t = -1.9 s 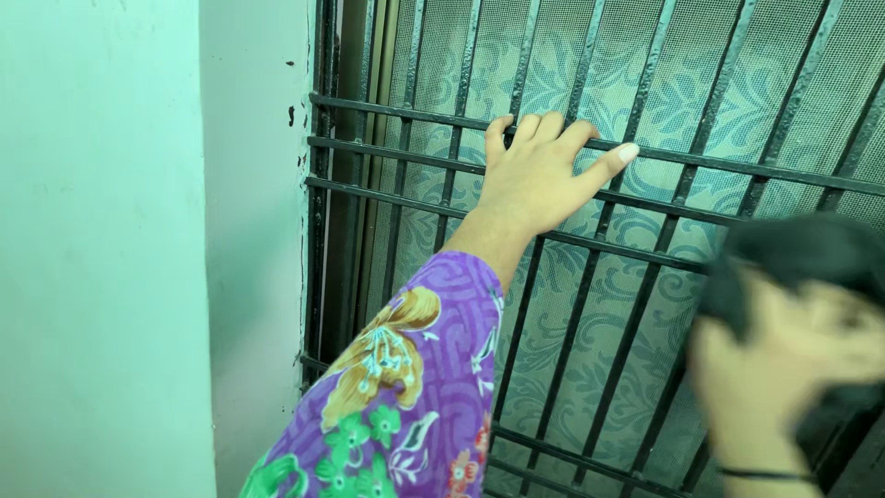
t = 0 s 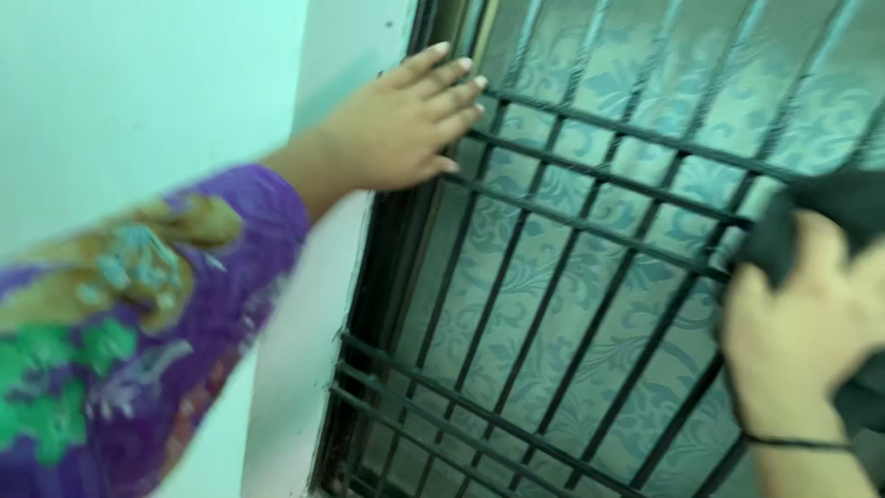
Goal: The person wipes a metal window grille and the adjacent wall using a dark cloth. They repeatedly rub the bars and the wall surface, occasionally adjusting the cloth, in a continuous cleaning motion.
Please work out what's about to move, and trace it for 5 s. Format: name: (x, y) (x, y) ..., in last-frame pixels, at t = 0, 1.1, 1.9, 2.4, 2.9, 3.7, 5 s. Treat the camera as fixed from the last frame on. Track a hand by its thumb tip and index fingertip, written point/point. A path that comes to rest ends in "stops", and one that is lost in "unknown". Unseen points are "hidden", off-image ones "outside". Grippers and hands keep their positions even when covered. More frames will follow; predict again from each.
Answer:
dark cloth: hidden (498, 197) outside outside (704, 336) (431, 321) (488, 336)
left hand: (454, 161)/(478, 94) (397, 114)/(414, 57) (660, 252)/(680, 180) (581, 251)/(616, 184) (386, 201)/(400, 169) (357, 210)/(363, 181) (385, 200)/(383, 176)

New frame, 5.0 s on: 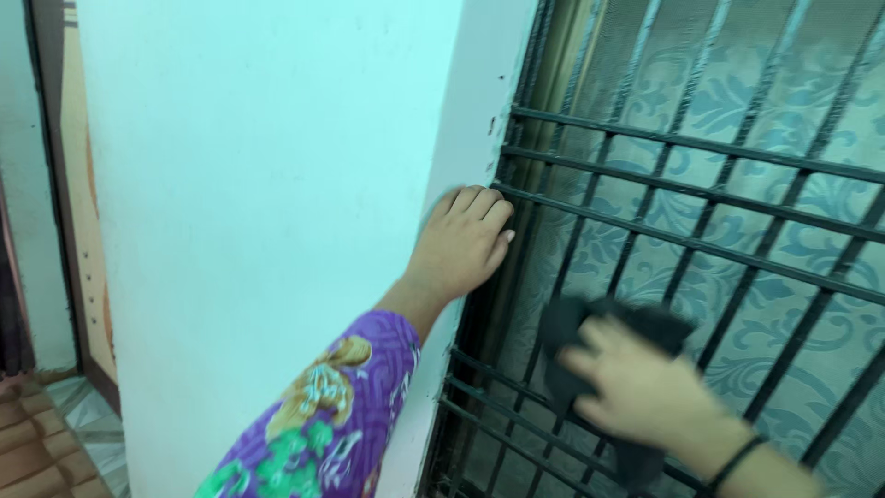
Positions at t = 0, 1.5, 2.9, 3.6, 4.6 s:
dark cloth: (615, 367) (481, 433) (737, 453) (755, 428) (804, 377)
left hand: (511, 240)/(508, 218) (455, 306)/(459, 307) outside/(776, 421) (804, 387)/(749, 342) outside/(847, 321)
right hand: (589, 408)/(565, 356) (536, 372)/(527, 359) (875, 348)/outside (853, 396)/outside outside

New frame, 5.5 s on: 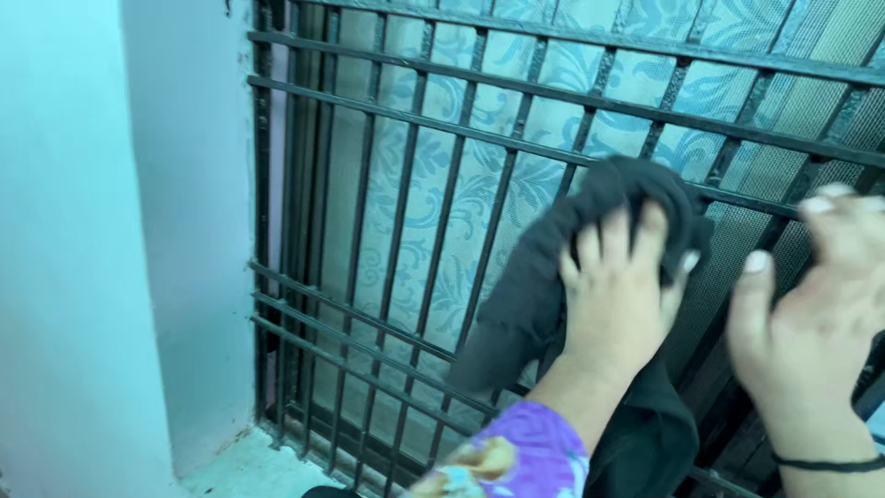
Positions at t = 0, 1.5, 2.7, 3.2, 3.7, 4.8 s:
dark cloth: (588, 304) (663, 376) (650, 290) (377, 269) (71, 338) outside
left hand: (688, 254)/(648, 193) (727, 439)/(755, 354) (665, 337)/(691, 259) (419, 197)/(395, 162) outside outside
right hand: (743, 261)/(794, 210) outside/(852, 278) (830, 310)/(822, 315) (510, 279)/(559, 233) (137, 225)/(143, 232) (78, 238)/(108, 237)

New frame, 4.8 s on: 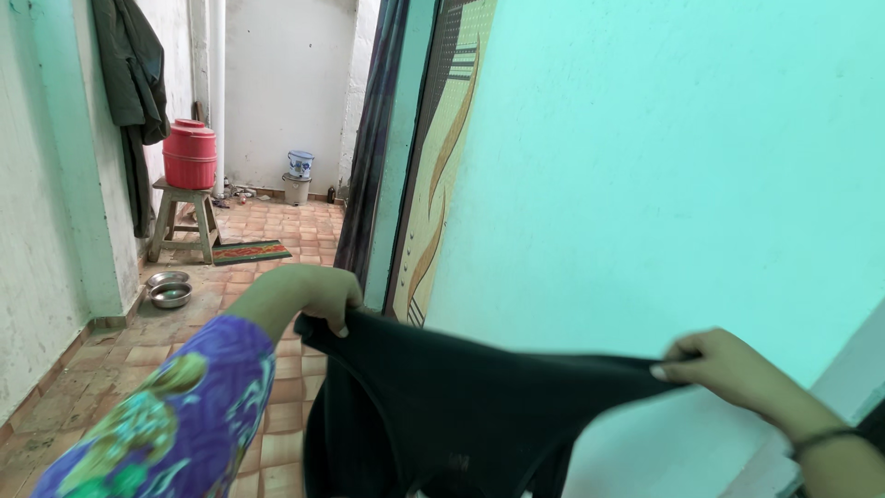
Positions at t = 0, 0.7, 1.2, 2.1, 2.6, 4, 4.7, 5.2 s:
dark cloth: (456, 408) (517, 375) (539, 395) (540, 490) outside outside outside outside
left hand: (348, 329)/(359, 319) (580, 298)/(571, 284) (497, 325)/(501, 305) (481, 431)/(478, 391) outside outside outside outside
right hand: (659, 365)/(670, 367) (579, 286)/(578, 280) (616, 383)/(611, 373) outside/(616, 481) outside outside outside unknown

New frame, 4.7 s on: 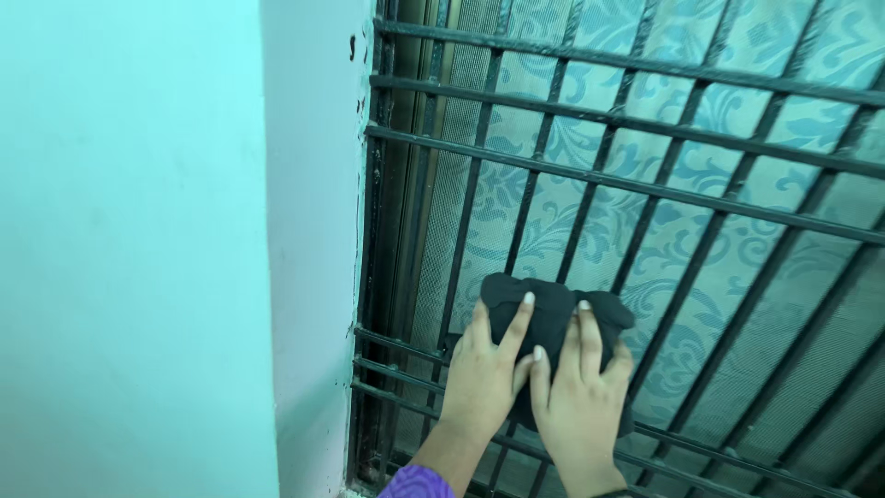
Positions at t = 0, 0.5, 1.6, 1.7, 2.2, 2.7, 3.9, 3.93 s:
dark cloth: (553, 339) (690, 355) outside outside (842, 427) outside (806, 269) (809, 241)
left hand: (531, 358)/(528, 297) (682, 378)/(676, 300) outside/(877, 339) outside (821, 471)/(839, 412) outside (790, 286)/(745, 211) (805, 268)/(757, 193)
right hand: (539, 353)/(577, 315) (705, 359)/(739, 316) outside outside (837, 436)/outside outside (818, 269)/outside (840, 246)/outside

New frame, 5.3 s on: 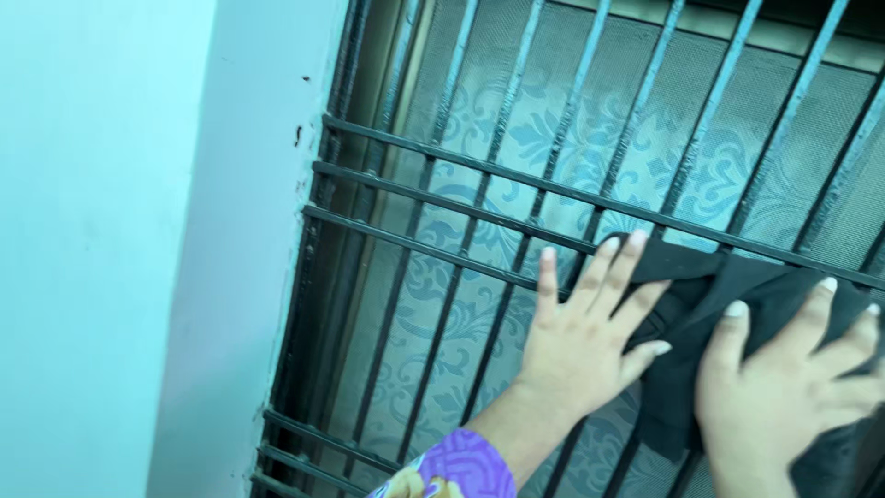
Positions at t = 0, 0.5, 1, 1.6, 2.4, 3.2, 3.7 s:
dark cloth: (733, 339) (492, 288) (385, 261) (313, 426) outside (351, 471) (415, 325)
left hand: (662, 348)/(666, 274) (380, 280)/(384, 220) (276, 236)/(292, 192) (293, 272)/(313, 237) outside (277, 470)/(280, 456) (388, 240)/(393, 202)
right hand: (749, 326)/(838, 303) (448, 248)/(517, 189) (310, 238)/(340, 170) (271, 440)/(269, 389) outside/(106, 306) (360, 401)/(372, 391) (473, 243)/(534, 217)

